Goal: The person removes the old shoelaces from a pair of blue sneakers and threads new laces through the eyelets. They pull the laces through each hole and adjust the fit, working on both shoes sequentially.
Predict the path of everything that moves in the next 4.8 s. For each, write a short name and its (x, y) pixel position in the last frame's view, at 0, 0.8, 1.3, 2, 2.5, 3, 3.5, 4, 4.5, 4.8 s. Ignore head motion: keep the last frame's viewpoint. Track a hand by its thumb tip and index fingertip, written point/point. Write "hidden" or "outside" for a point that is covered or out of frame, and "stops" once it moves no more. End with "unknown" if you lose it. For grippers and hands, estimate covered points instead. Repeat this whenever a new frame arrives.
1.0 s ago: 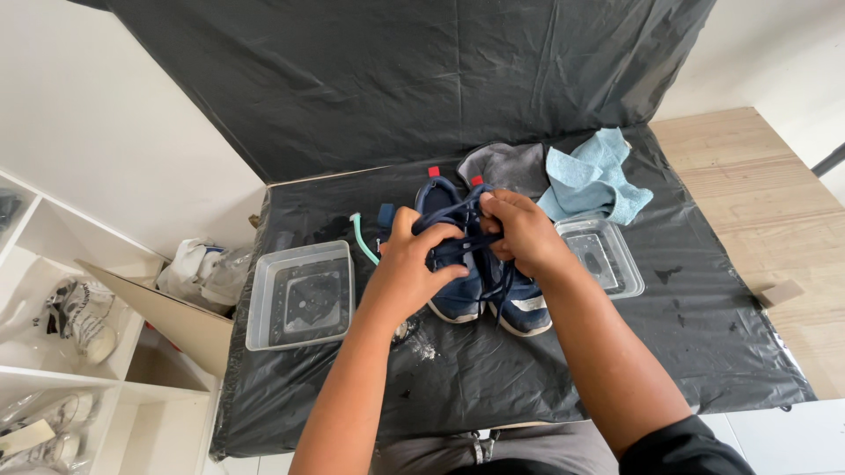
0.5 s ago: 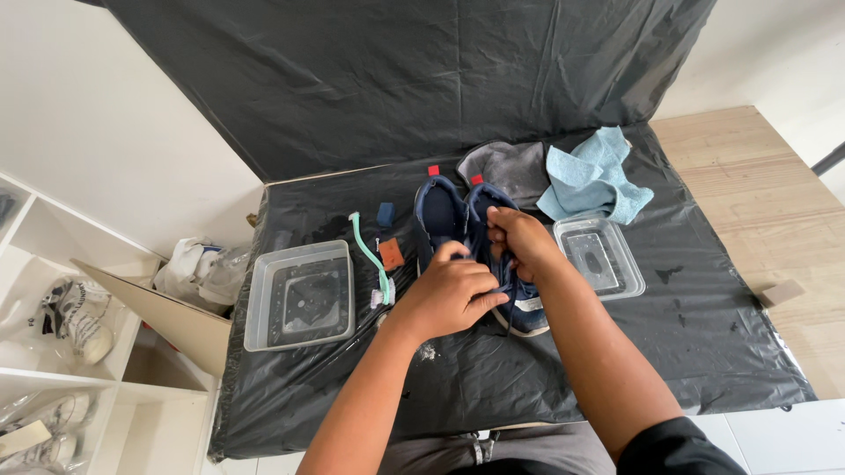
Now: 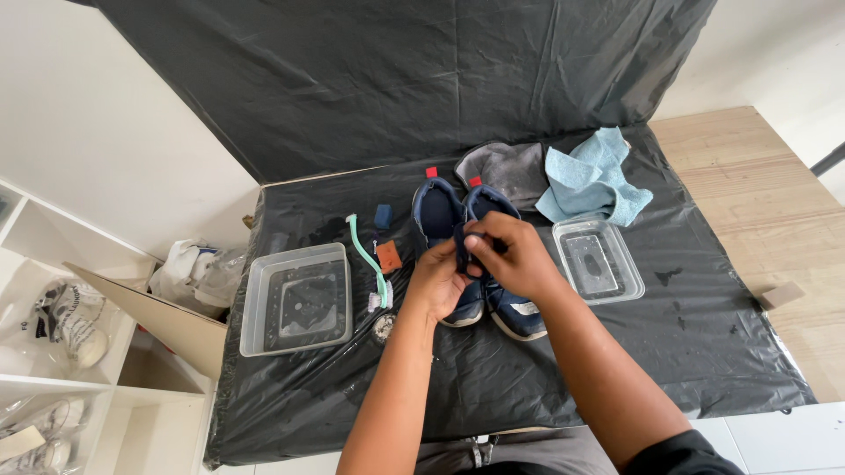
navy blue shoelaces: (463, 245) (466, 247) (495, 288) (444, 232) (431, 231) (436, 245) (448, 242) (470, 241) (468, 250) (474, 255)
white label strip: (526, 307) (526, 307) (526, 307) (530, 305) (529, 312) (528, 302) (517, 297) (482, 254) (481, 256) (475, 275)
left hand: (472, 246)/(474, 233) (463, 243)/(460, 252) (385, 234)/(394, 231) (414, 238)/(401, 221) (405, 232)/(410, 225) (425, 263)/(428, 228) (430, 239)/(431, 234) (469, 246)/(472, 240) (472, 258)/(474, 245) (463, 266)/(471, 264)
right hand: (465, 239)/(465, 241) (501, 238)/(515, 212) (536, 264)/(540, 257) (543, 293)/(554, 298) (549, 303)/(556, 310) (548, 296)/(553, 298) (535, 292)/(533, 294) (484, 253)/(503, 244) (477, 258)/(502, 245) (481, 259)/(489, 250)

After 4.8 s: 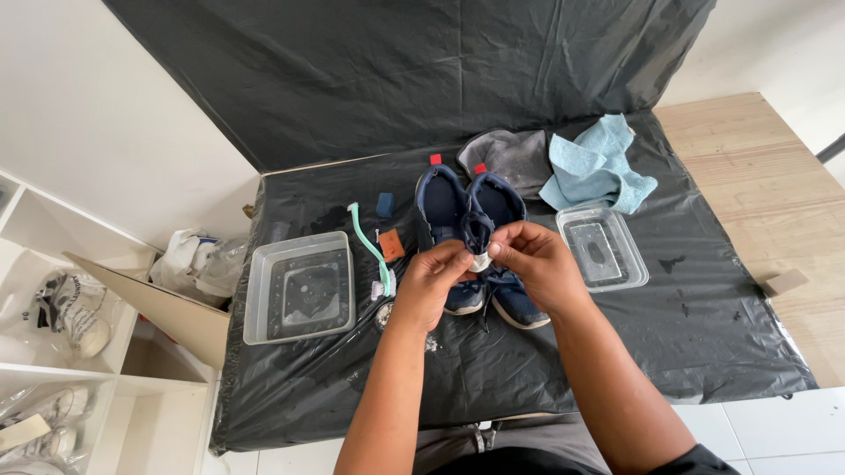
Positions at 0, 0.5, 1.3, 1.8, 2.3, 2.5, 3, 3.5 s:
navy blue shoelaces: (478, 243) (466, 256) (476, 269) (436, 256) (439, 255) (457, 264) (473, 260) (427, 201)
white label strip: (481, 261) (491, 270) (469, 252) (456, 241) (466, 245) (471, 250) (484, 262) (446, 209)
left hand: (468, 254)/(475, 252) (491, 274)/(492, 246) (472, 299)/(472, 291) (459, 251)/(445, 235) (456, 253)/(449, 241) (475, 268)/(468, 282) (468, 268)/(474, 266) (440, 204)/(433, 202)
right hand: (486, 246)/(493, 238) (489, 254)/(504, 246) (512, 256)/(506, 249) (475, 301)/(463, 303) (472, 287)/(465, 283) (474, 277)/(472, 269) (482, 242)/(475, 241) (507, 256)/(516, 238)

